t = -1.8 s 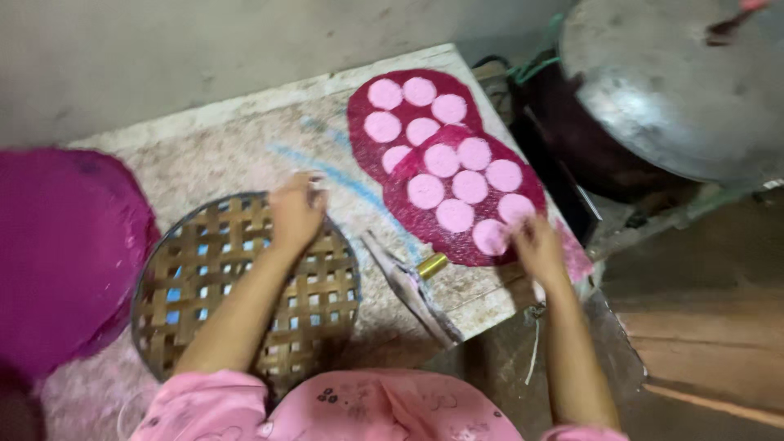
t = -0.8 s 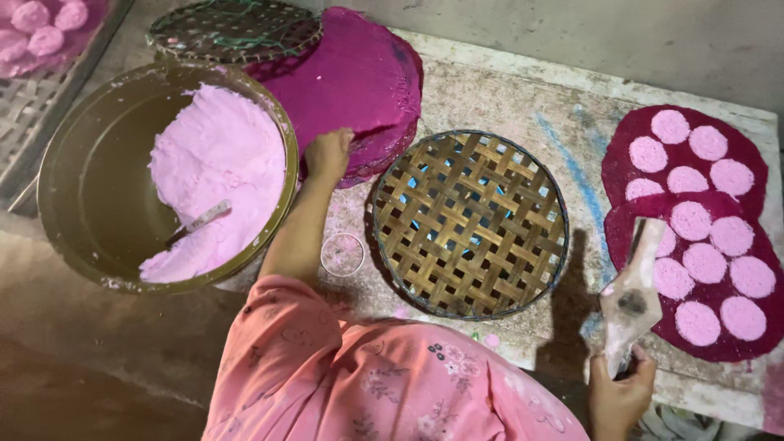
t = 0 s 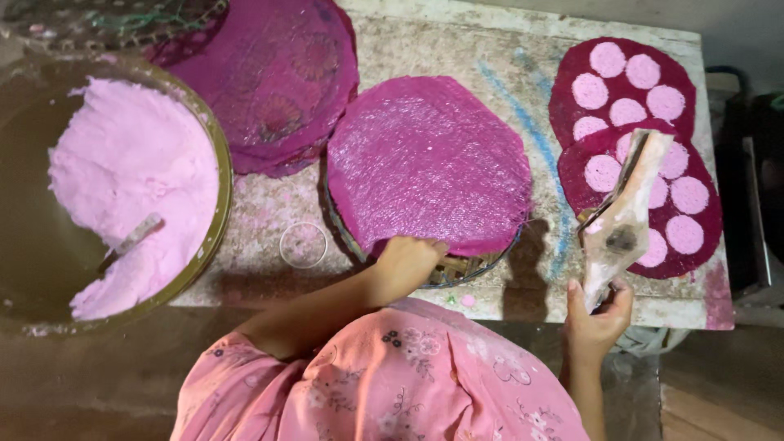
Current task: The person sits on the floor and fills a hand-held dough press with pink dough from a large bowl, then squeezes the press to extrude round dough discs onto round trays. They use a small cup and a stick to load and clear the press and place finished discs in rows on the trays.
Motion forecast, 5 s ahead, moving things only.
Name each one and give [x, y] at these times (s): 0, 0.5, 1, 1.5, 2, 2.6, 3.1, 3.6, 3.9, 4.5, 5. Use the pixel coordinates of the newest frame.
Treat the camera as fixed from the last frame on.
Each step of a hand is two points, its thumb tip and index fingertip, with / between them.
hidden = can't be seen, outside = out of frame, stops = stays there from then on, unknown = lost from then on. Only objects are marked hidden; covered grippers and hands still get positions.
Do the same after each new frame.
dough press half with brass barrel: [603, 233] [549, 180] [545, 193] [299, 308] [125, 301] [58, 261] outside outside outside outside [66, 279]
wooden press handle with white plunger: [621, 236] [577, 180] [579, 186] [322, 324] [121, 386] [36, 169] outside outside outside outside [31, 185]
small white ring mould: [303, 245] [304, 245] [370, 208] stops
flat metal dough knife: [131, 241] [131, 241] [131, 241] [131, 241] [131, 241] [131, 241] [109, 247] [88, 253] [118, 244] [183, 281] [117, 210]
left hand: [437, 263]/[439, 255] [287, 240]/[272, 229] [353, 196]/[343, 183] [318, 316]/[335, 271] [130, 316]/[141, 290] [101, 265]/[96, 254] [10, 237]/outside outside outside outside [68, 261]/[6, 216]
right hand: [572, 280]/[601, 276] [542, 240]/[549, 216] [528, 247]/[537, 215] [384, 282]/[371, 252] [244, 322]/[246, 293] [43, 260]/outside [18, 233]/outside [122, 231]/[118, 220] [160, 235]/[156, 220] [196, 284]/[183, 279] [133, 205]/[139, 201]

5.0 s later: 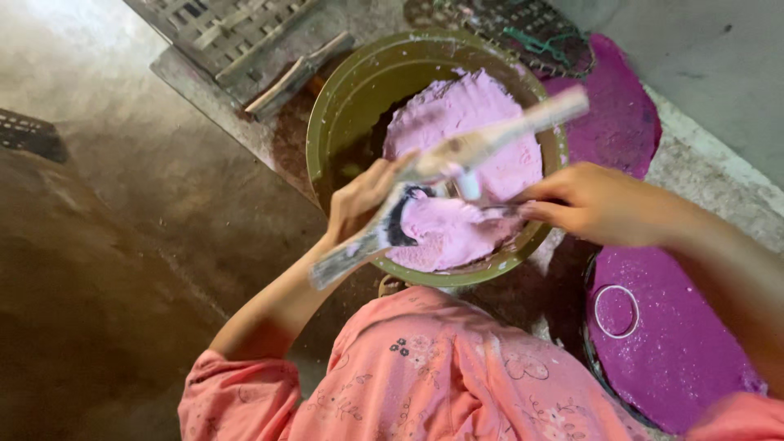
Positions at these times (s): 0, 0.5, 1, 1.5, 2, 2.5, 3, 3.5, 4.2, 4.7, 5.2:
dough press half with brass barrel: [398, 220] [366, 167] [395, 155] [423, 188] [407, 191] [386, 163] [378, 140] [466, 232] [654, 343] [694, 391] [657, 327]
wooden press handle with white plunger: [463, 152] [397, 91] [414, 55] [478, 127] [465, 132] [426, 84] [398, 56] [596, 169] outside [779, 401] [709, 328]
flat metal dough knife: [500, 207] [486, 167] [462, 172] [464, 182] [446, 196] [437, 164] [432, 190] [418, 206] [402, 226] stops
left hand: [414, 211]/[408, 153] [400, 166]/[378, 121] [400, 157]/[398, 118] [434, 195]/[434, 146] [415, 203]/[418, 157] [403, 151]/[390, 119] [379, 148]/[376, 107] [471, 263]/[493, 238] [720, 425]/[710, 392] [675, 281]/outside [627, 230]/[647, 226]
right hand: [522, 214]/[509, 207] [535, 207]/[521, 171] [481, 206]/[477, 173] [497, 220]/[492, 205] [477, 222]/[486, 206] [470, 203]/[452, 161] [453, 215]/[438, 178] [627, 212]/[635, 118] outside outside/[702, 427] [743, 366]/[689, 393]

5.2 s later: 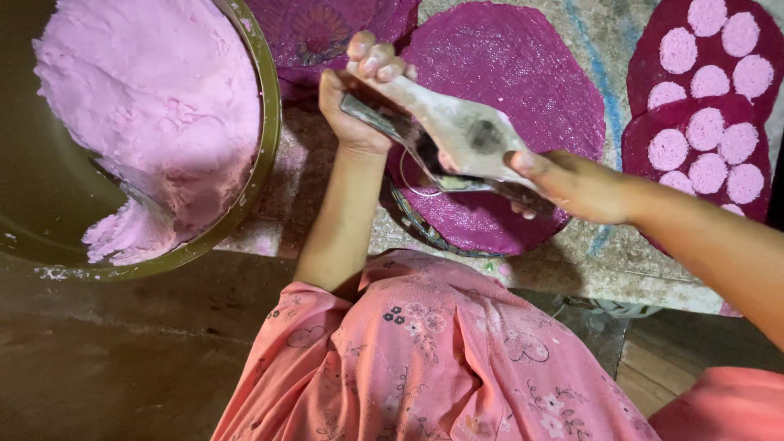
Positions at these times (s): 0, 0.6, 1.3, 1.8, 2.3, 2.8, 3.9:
dough press half with brass barrel: [431, 162] [439, 143] [441, 144] [422, 130] [576, 130] [634, 156] [584, 152]
wooden press handle with white plunger: [475, 135] [479, 129] [479, 126] [465, 122] [637, 143] [699, 167] [635, 159]
round magenta cloth liner: [502, 104] [502, 104] [502, 104] [502, 104] [502, 104] [502, 104] [497, 127]
round woven bamboo tray: [423, 230] [423, 230] [423, 230] [423, 230] [423, 230] [423, 230] [458, 235]
small white ring mould: [423, 172] [423, 172] [423, 172] [423, 172] [426, 166] [436, 136] [436, 136]
left hand: [329, 70]/[353, 52] [350, 36]/[377, 40] [363, 42]/[383, 43] [346, 14]/[381, 20] [429, 201]/[437, 113] [416, 97]/[379, 38] [421, 151]/[420, 133]
right hand: [522, 156]/[511, 201] [512, 153]/[516, 178] [510, 148]/[511, 181] [498, 150]/[484, 159] [647, 205]/[594, 139] [692, 238]/[639, 180] [654, 216]/[594, 156]

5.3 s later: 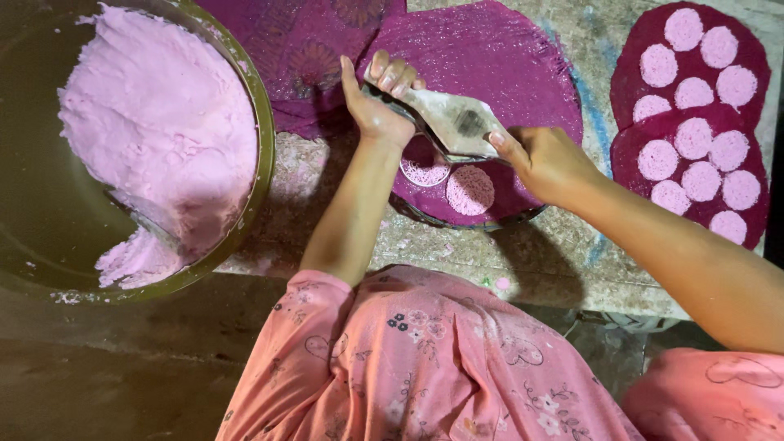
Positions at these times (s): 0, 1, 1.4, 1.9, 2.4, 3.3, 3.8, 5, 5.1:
dough press half with brass barrel: [429, 137] [365, 144] [252, 337] [9, 292] outside outside [31, 234] [16, 216] [39, 223]
wooden press handle with white plunger: [461, 123] [427, 116] [281, 364] [162, 219] outside outside [19, 128] [27, 104] [58, 128]
flat metal dough knife: [149, 225] [149, 225] [149, 225] [118, 218] [85, 210] [140, 255] [72, 163] outside outside
left hand: [336, 44]/[373, 70] [435, 157]/[439, 94] [272, 344]/[305, 295] [34, 310]/[76, 288] outside outside [49, 222]/outside [59, 211]/[40, 161] [92, 211]/[53, 175]
right hand: [493, 137]/[509, 157] [490, 184]/[515, 127] [314, 350]/[323, 300] [205, 171]/[166, 162] [137, 226]/[148, 205] [182, 274]/[128, 241] [108, 164]/[109, 145] [3, 213]/outside [43, 219]/[35, 210]

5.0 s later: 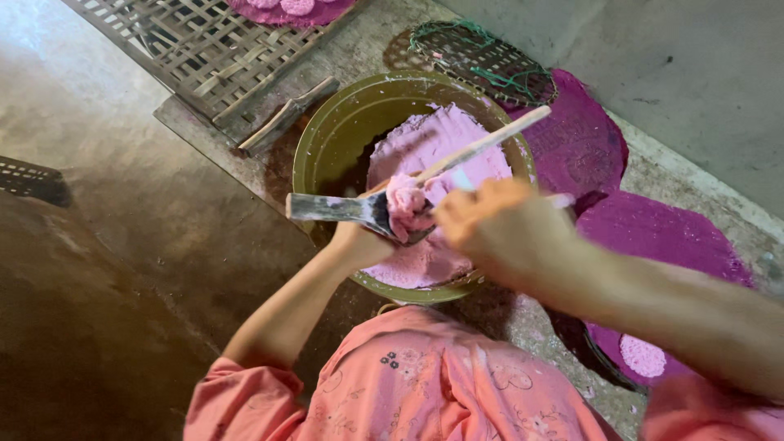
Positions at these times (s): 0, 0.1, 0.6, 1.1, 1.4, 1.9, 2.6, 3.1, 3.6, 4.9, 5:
dough press half with brass barrel: [386, 213] [390, 223] [353, 203] [363, 220] [376, 212] [359, 206] [355, 179] [366, 182] [544, 334] [686, 320] [679, 316]
wooden press handle with white plunger: [456, 162] [454, 180] [408, 136] [417, 148] [439, 150] [408, 142] [348, 95] [406, 103] [703, 413] [765, 328] [745, 319]
flat metal dough knife: [426, 216] [425, 227] [413, 206] [432, 186] [409, 214] [418, 199] [408, 209] hidden hidden [439, 254] [439, 254]
left hand: [417, 224]/[423, 189] [426, 233]/[424, 201] [383, 205]/[386, 167] [382, 199]/[367, 148] [406, 225]/[398, 167] [388, 206]/[378, 163] [364, 170]/[351, 141] [387, 199]/[393, 190] [585, 375]/[576, 337] [692, 228]/[727, 217] [672, 218]/[698, 216]
right hand: [462, 225]/[454, 217] [456, 235]/[454, 227] [472, 227]/[472, 215] [547, 211]/[510, 191] [428, 220]/[432, 210] [492, 212]/[468, 199] [420, 229]/[416, 197] [475, 225]/[479, 164] [709, 424]/[725, 388] outside/[718, 382] [771, 372]/[704, 372]

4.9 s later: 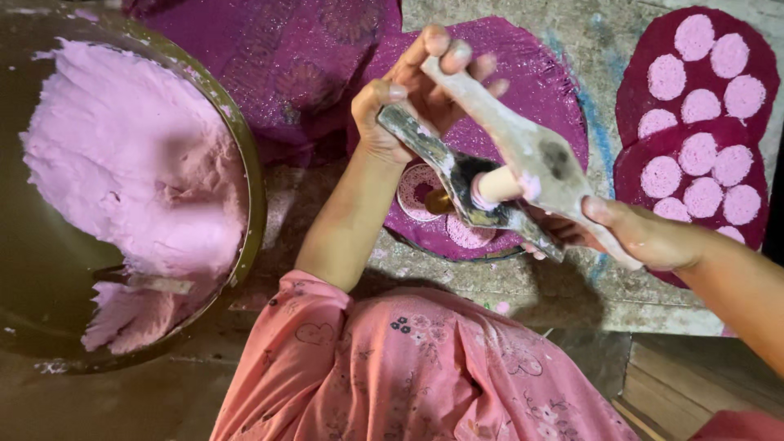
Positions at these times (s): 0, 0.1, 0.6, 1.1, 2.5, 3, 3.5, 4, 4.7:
dough press half with brass barrel: [468, 190] [464, 185] [446, 172] [541, 198] [505, 200] [466, 188] [429, 189] [416, 159] [434, 162]
wooden press handle with white plunger: [541, 162] [524, 158] [496, 155] [658, 234] [596, 212] [522, 152] [464, 159] [456, 146] [472, 142]
left hand: [396, 96]/[434, 54] [386, 81]/[417, 59] [370, 57]/[405, 57] [426, 220]/[433, 130] [390, 147]/[400, 108] [382, 93]/[393, 69] [333, 82]/[350, 89] [331, 44]/[350, 59] [353, 53]/[374, 64]
right hand: [588, 199]/[545, 208] [571, 194]/[530, 205] [536, 197]/[499, 221] [661, 272]/[552, 205] [622, 275]/[523, 235] [575, 188]/[547, 200] [503, 188]/[505, 243] [491, 181]/[484, 192] [499, 176]/[496, 193]

